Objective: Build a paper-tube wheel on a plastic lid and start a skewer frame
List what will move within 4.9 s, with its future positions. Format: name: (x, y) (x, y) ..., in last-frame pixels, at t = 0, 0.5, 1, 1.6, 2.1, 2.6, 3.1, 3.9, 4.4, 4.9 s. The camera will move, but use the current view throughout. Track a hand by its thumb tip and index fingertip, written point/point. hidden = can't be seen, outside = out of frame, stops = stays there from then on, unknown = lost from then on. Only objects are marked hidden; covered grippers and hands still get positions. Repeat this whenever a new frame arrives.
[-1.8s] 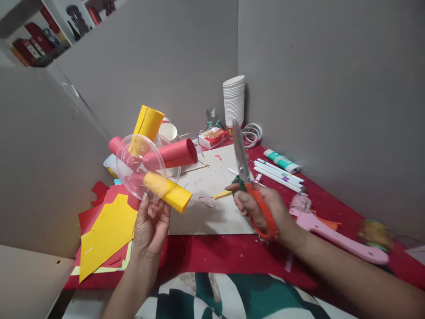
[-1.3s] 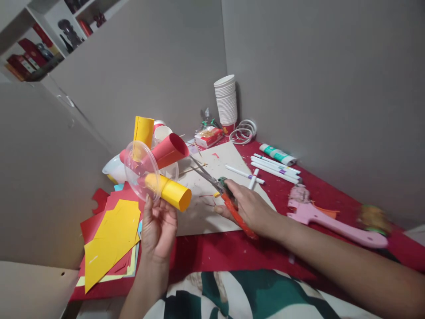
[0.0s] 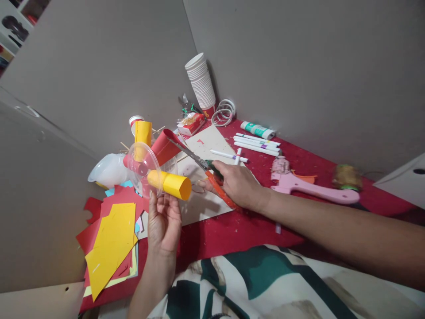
clear plastic lid wheel with red and yellow paper tubes: (145, 170) (145, 170) (145, 171) (152, 169) (153, 169) (152, 170) (147, 171) (151, 170) (150, 169) (135, 174)
large scissors with orange and green handles: (205, 167) (206, 167) (206, 165) (210, 159) (210, 159) (209, 161) (208, 161) (209, 157) (209, 159) (219, 148)
left hand: (154, 196)/(157, 192) (155, 196)/(158, 192) (155, 197)/(156, 193) (159, 196)/(161, 192) (160, 195)/(162, 192) (159, 194)/(162, 189) (152, 198)/(155, 196) (154, 195)/(158, 195) (154, 195)/(157, 193) (140, 199)/(145, 194)
right hand: (198, 181)/(213, 177) (197, 180)/(215, 181) (199, 180)/(214, 175) (202, 175)/(216, 165) (202, 175)/(217, 168) (201, 173)/(219, 171) (202, 176)/(217, 170) (203, 173)/(216, 164) (203, 173)/(218, 168) (208, 163)/(225, 170)

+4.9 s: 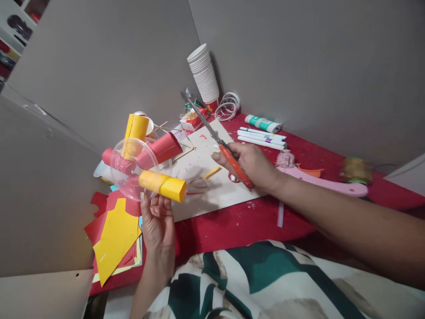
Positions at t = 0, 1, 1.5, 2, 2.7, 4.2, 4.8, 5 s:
clear plastic lid wheel with red and yellow paper tubes: (137, 168) (158, 166) (166, 170) (156, 173) (141, 181) (172, 188) (167, 179) (164, 182)
large scissors with orange and green handles: (220, 142) (238, 140) (236, 141) (239, 145) (225, 165) (215, 147) (194, 159) (194, 159)
left hand: (142, 193)/(147, 187) (161, 188)/(163, 186) (167, 191)/(170, 189) (158, 193)/(164, 194) (149, 201)/(147, 193) (159, 193)/(161, 197) (154, 192)/(158, 190) (153, 192)/(158, 190)
right hand: (208, 156)/(226, 164) (210, 166)/(211, 161) (211, 167)/(210, 165) (216, 168)/(212, 167) (207, 187)/(209, 175) (216, 157)/(222, 152) (198, 179)/(196, 166) (194, 182)/(189, 171)

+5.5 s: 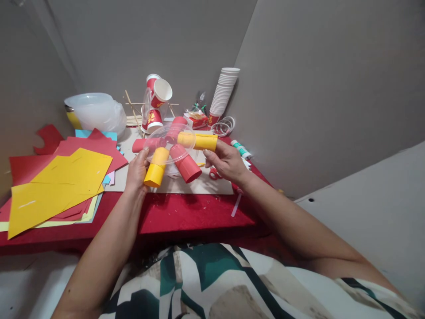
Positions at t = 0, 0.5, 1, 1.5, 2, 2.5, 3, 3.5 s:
clear plastic lid wheel with red and yellow paper tubes: (170, 144) (172, 150) (169, 146) (175, 151) (141, 158) (149, 153) stops
left hand: (150, 146)/(151, 150) (155, 148)/(155, 153) (152, 147)/(151, 154) (159, 148)/(154, 158) (128, 168)/(120, 179) (136, 160)/(130, 167) (136, 158)/(128, 169) (137, 159)/(127, 172)
right hand: (204, 152)/(199, 147) (201, 163)/(202, 165) (212, 148)/(220, 121) (201, 161)/(198, 143) (204, 158)/(200, 149) (188, 167)/(186, 168) (178, 174)/(179, 176) (205, 162)/(203, 157)

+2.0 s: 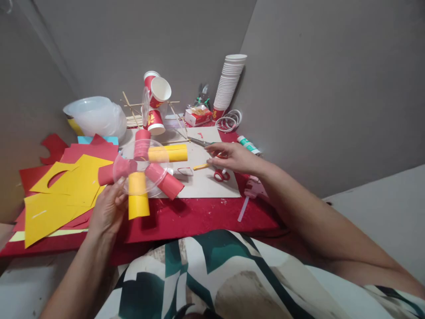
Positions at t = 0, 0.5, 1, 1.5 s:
clear plastic lid wheel with red and yellow paper tubes: (141, 167) (150, 161) stops
left hand: (129, 179)/(121, 190) (136, 170)/(131, 176) (136, 168)/(129, 178) (137, 168)/(128, 182)
right hand: (207, 162)/(203, 151) (191, 171)/(190, 171) (181, 178)/(182, 180) (209, 164)/(207, 158)

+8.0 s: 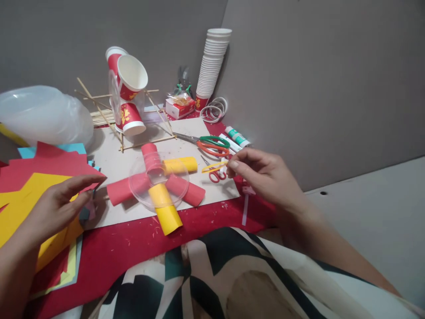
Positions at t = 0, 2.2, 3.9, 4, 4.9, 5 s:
small red-handled scissors: (216, 174) (232, 181) (195, 188) (202, 184) (181, 158) (182, 159)
left hand: (96, 189)/(101, 181) (162, 272)/(176, 241) (200, 200)/(172, 227) unknown
right hand: (227, 162)/(230, 170) (242, 187)/(227, 167) (226, 194)/(203, 160) (211, 212)/(182, 174) (158, 150)/(157, 149) (159, 152)/(157, 151)

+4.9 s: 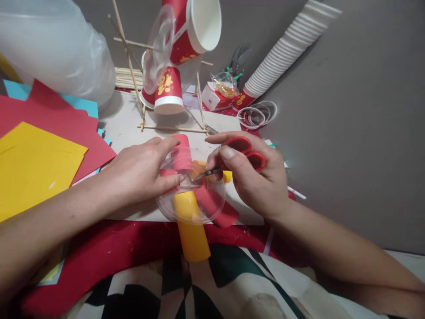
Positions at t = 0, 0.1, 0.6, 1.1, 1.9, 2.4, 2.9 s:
small red-handled scissors: (229, 162) (226, 164) (219, 171) (209, 178) (215, 172) (200, 189) (202, 180)
left hand: (180, 175)/(180, 146) (180, 177)/(180, 149) (179, 180)/(181, 163) (184, 184)/(186, 167) (192, 197)/(187, 167) (190, 198)/(188, 169) (190, 199)/(187, 170)
right hand: (221, 146)/(209, 142) (218, 150)/(207, 145) (210, 158)/(205, 140) (226, 153)/(207, 164) (239, 145)/(224, 162) (220, 179)/(203, 188) (215, 160)/(209, 173)

